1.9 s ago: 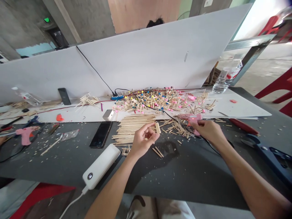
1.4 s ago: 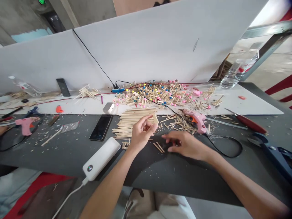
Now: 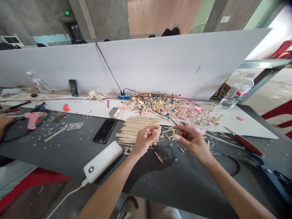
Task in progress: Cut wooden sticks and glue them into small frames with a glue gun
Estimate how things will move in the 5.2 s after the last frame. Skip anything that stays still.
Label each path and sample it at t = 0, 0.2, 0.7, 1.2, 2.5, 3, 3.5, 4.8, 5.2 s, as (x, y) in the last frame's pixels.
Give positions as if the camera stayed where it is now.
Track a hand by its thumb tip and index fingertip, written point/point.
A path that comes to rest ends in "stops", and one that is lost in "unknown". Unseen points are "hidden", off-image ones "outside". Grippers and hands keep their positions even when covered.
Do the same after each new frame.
small panel of glued wooden sticks: (159, 131) (160, 130) (164, 132) (165, 133) (167, 135) (167, 135) (167, 136) stops
short wooden stick: (174, 131) (171, 131) (170, 134) (170, 135) (171, 135) (171, 135) (170, 136) hidden hidden
left hand: (160, 133)/(160, 129) (161, 135)/(160, 129) (165, 137)/(166, 130) (167, 139)/(166, 130) (168, 141)/(167, 130) (167, 142)/(167, 131) (167, 143)/(166, 132) stops
right hand: (174, 136)/(172, 129) (172, 132)/(170, 126) (170, 139)/(168, 131) (169, 140)/(170, 132) (168, 141)/(170, 131) (168, 141)/(170, 132) (168, 142)/(169, 133) stops

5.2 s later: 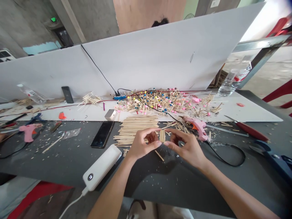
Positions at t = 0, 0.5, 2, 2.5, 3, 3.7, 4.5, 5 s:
small panel of glued wooden sticks: (162, 136) (162, 136) (163, 136) (165, 135) (167, 138) (166, 141) (165, 143) (164, 139)
left hand: (162, 142)/(162, 131) (162, 143)/(163, 131) (164, 143)/(163, 131) (165, 144)/(164, 128) (166, 146)/(167, 130) (171, 154)/(167, 133) (171, 154)/(168, 137) (169, 154)/(165, 132)
right hand: (165, 142)/(164, 131) (165, 143)/(164, 132) (165, 141)/(165, 132) (171, 134)/(168, 142) (170, 138)/(169, 144) (169, 135)/(174, 148) (167, 136)/(173, 149) (165, 140)/(169, 149)

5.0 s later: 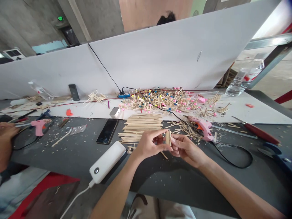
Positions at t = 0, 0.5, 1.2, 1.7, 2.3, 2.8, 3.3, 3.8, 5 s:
small panel of glued wooden sticks: (168, 138) (161, 151) (153, 165) (151, 167) (155, 158) (153, 159) (153, 158) (156, 156) (162, 159)
short wooden stick: (164, 155) (164, 155) hidden hidden hidden hidden (160, 152) (162, 152) (162, 149)
left hand: (174, 153)/(169, 131) (138, 138)/(140, 148) (143, 166)/(147, 162) (143, 165)/(147, 161) (144, 165)/(147, 162) (156, 166)/(150, 151) (155, 165)/(151, 151) (156, 162)/(154, 149) (157, 160)/(159, 159)
right hand: (170, 138)/(173, 147) (161, 153)/(162, 157) (153, 170)/(157, 172) (153, 169)/(158, 175) (158, 156)/(162, 163) (158, 161)/(157, 166) (161, 157)/(165, 161) (167, 153)/(167, 154) (164, 159)/(166, 160)

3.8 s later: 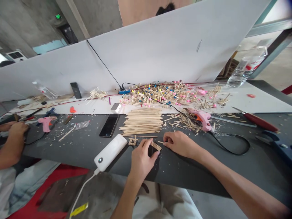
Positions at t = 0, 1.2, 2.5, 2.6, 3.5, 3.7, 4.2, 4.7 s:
left hand: (155, 151)/(154, 139) (156, 149)/(158, 148) (156, 150)/(156, 146) (156, 150)/(156, 145) (154, 149)/(156, 150) (155, 148)/(156, 151) (154, 150)/(156, 147) (154, 150)/(155, 150)
right hand: (166, 143)/(166, 144) (163, 148)/(165, 149) (163, 145)/(162, 148) (163, 144)/(162, 148) (159, 149)/(160, 151) (159, 149)/(161, 151) (162, 144)/(163, 148) (162, 153)/(157, 145)

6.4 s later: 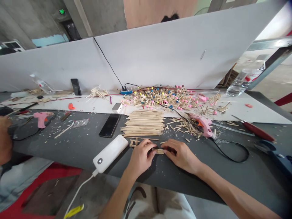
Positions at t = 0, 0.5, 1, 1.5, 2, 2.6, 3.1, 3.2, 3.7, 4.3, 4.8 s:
small panel of glued wooden sticks: (159, 151) (157, 151) (156, 146) (155, 145) (152, 144) (153, 144) (154, 144) (154, 145) (158, 148) stops
left hand: (154, 150)/(158, 147) (155, 151)/(155, 152) (153, 146)/(155, 148) (151, 144)/(152, 145) (147, 142)/(150, 143) (149, 143)/(152, 145) (149, 144)/(152, 144) (150, 144)/(152, 144) (151, 148)/(155, 147) stops
right hand: (165, 149)/(161, 149) (163, 152)/(160, 151) (162, 153)/(161, 153) (169, 142)/(169, 147) (166, 145)/(170, 150) (162, 152)/(162, 156) (167, 145)/(168, 148) (168, 146)/(169, 149) (170, 137)/(171, 142) (163, 155)/(165, 162) (163, 147)/(162, 147)

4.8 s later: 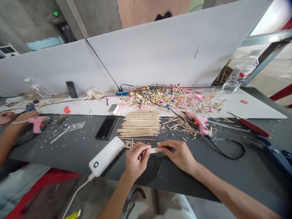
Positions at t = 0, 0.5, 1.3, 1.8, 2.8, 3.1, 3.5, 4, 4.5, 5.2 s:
small panel of glued wooden sticks: (155, 150) (156, 155) (158, 157) (158, 157) (158, 157) (158, 157) (158, 157) (158, 157) (157, 154) (172, 130)
left hand: (148, 150)/(152, 148) (152, 151)/(156, 150) (151, 149)/(154, 148) (151, 150)/(154, 149) (151, 150)/(154, 149) (151, 150)/(155, 150) (155, 146)/(159, 146) (154, 127)/(159, 123) (150, 124)/(153, 118) (162, 131)/(158, 139)
right hand: (159, 148)/(158, 148) (181, 126)/(181, 131) (177, 134)/(176, 131) (175, 134)/(173, 134) (177, 130)/(173, 129) (171, 132)/(170, 133) (176, 130)/(174, 131) (170, 137)/(166, 135) (160, 157)/(156, 154) (171, 130)/(173, 133)

